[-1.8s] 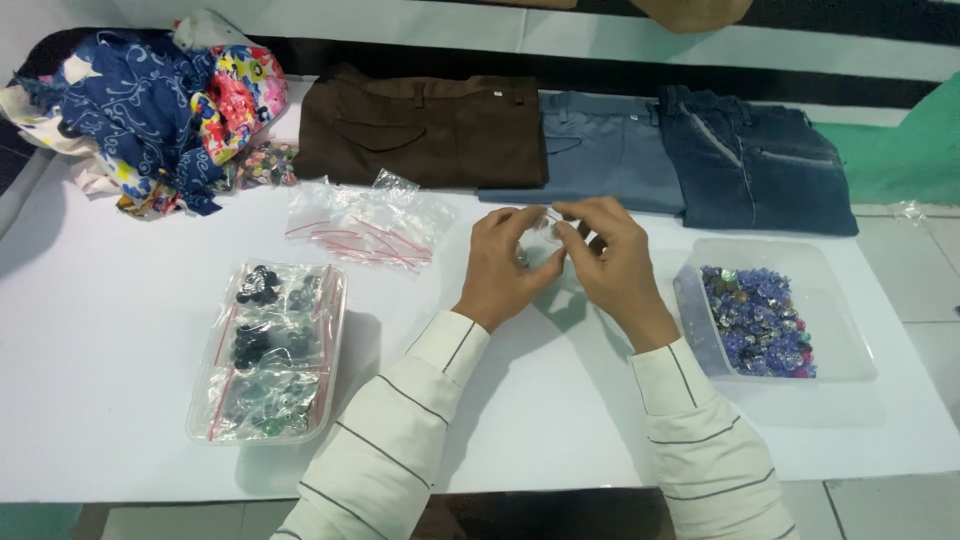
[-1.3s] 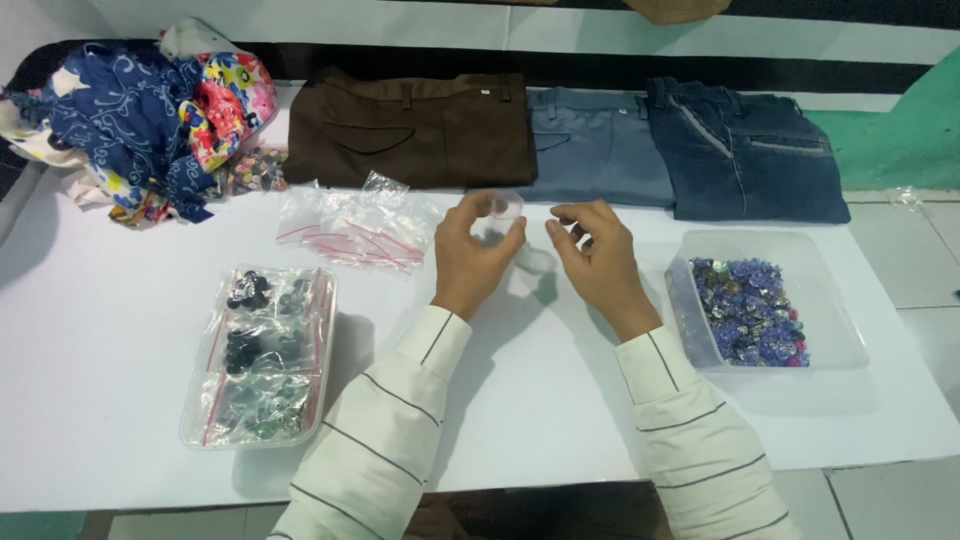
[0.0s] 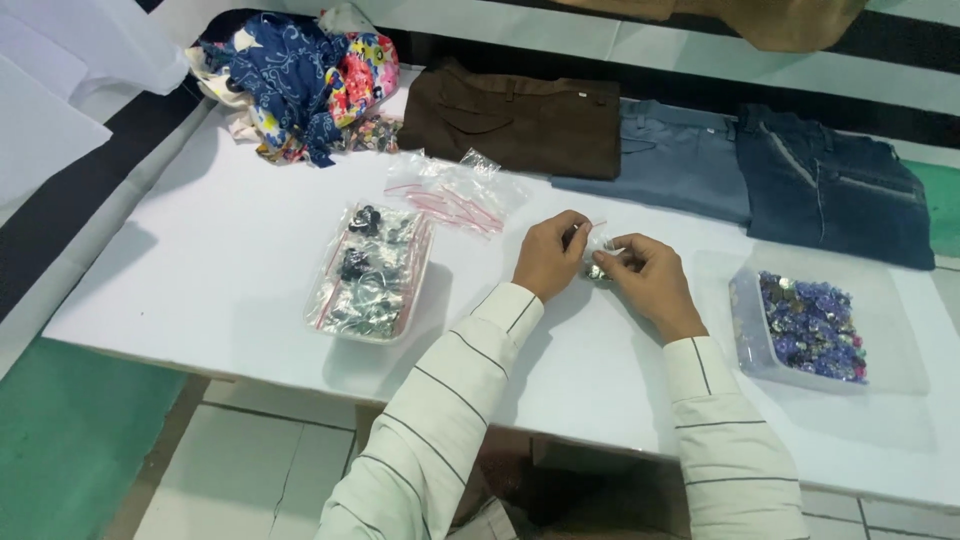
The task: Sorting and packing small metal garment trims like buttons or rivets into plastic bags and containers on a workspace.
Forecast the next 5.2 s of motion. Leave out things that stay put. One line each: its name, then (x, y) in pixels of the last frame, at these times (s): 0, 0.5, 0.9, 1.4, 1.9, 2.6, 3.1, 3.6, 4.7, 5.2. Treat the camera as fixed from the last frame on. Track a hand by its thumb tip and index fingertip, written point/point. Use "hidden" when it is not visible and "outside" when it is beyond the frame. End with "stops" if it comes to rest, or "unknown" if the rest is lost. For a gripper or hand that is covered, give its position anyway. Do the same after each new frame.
small clear zip bag of metal buttons: (598, 261) (584, 277) (582, 280) (606, 282) (595, 291) (399, 254) (397, 268) (377, 268) stops
left hand: (586, 224)/(588, 231) (565, 264)/(565, 266) (563, 270)/(562, 274) (586, 283)/(588, 274) (573, 280)/(574, 277) (357, 245)/(348, 224) (370, 273)/(376, 249) (501, 294)/(510, 263) (721, 280)/(726, 265) (785, 283)/(808, 277)
right hand: (593, 257)/(602, 253) (605, 293)/(607, 294) (619, 299)/(619, 303) (596, 306)/(607, 272) (607, 294)/(605, 286) (419, 244)/(421, 227) (410, 307)/(394, 265) (508, 261)/(517, 211) (743, 395)/(711, 362) (832, 349)/(809, 350)

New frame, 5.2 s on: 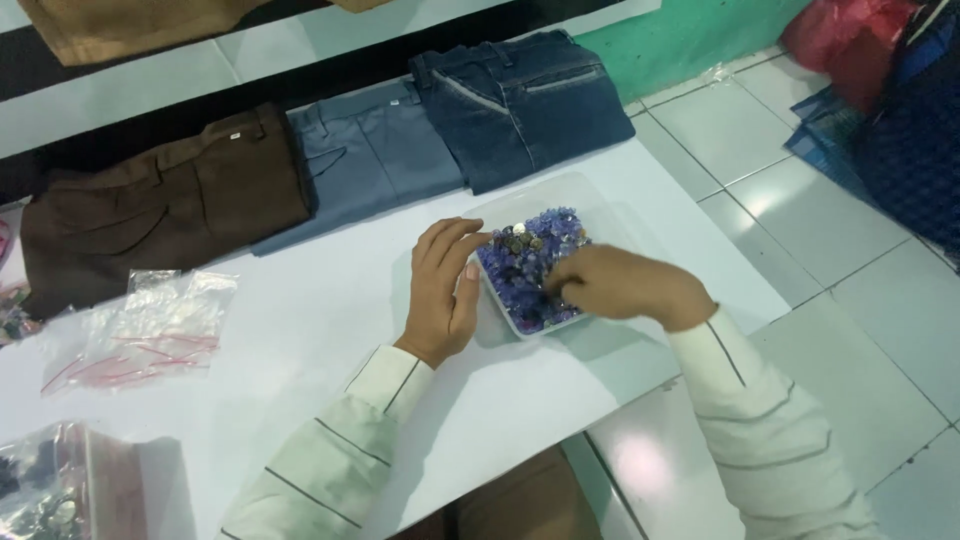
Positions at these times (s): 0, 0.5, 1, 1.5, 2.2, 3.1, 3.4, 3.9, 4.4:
small silver metal button: hidden hidden (490, 246) (491, 266) (483, 252) (485, 250) (486, 256) (482, 259) (481, 262)
left hand: (468, 265)/(493, 238) (449, 261)/(475, 242) (482, 266)/(483, 244) (483, 273)/(492, 261) (479, 258)/(486, 251) (479, 259)/(487, 249) (478, 261)/(487, 251) (475, 263)/(484, 252) (473, 266)/(480, 256)
right hand: (558, 285)/(552, 288) (554, 261)/(552, 259) (497, 254)/(495, 244) (546, 244)/(549, 229) (564, 238)/(554, 245) (558, 234)/(550, 234) (538, 257)/(529, 252) (547, 234)/(540, 223) (547, 243)/(542, 239)

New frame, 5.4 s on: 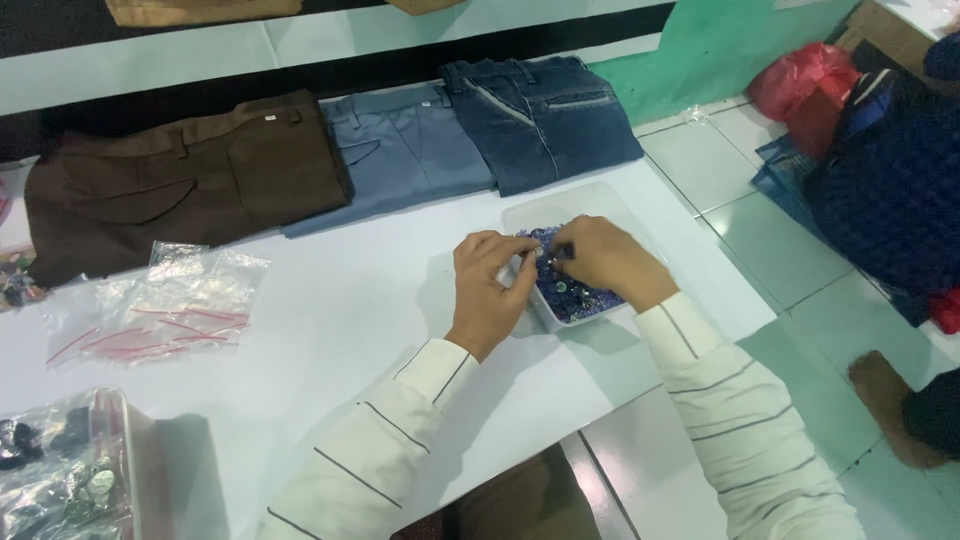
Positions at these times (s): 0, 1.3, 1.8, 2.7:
small silver metal button: (538, 251) (536, 248) (537, 246) (393, 278)
small silver metal button: hidden hidden (567, 238) (401, 266)
left hand: (531, 253)/(539, 245) (531, 252)/(539, 244) (529, 250)/(538, 241) (388, 285)/(391, 270)
right hand: (558, 258)/(553, 251) (574, 244)/(567, 241) (572, 239)/(565, 231) (413, 263)/(403, 256)

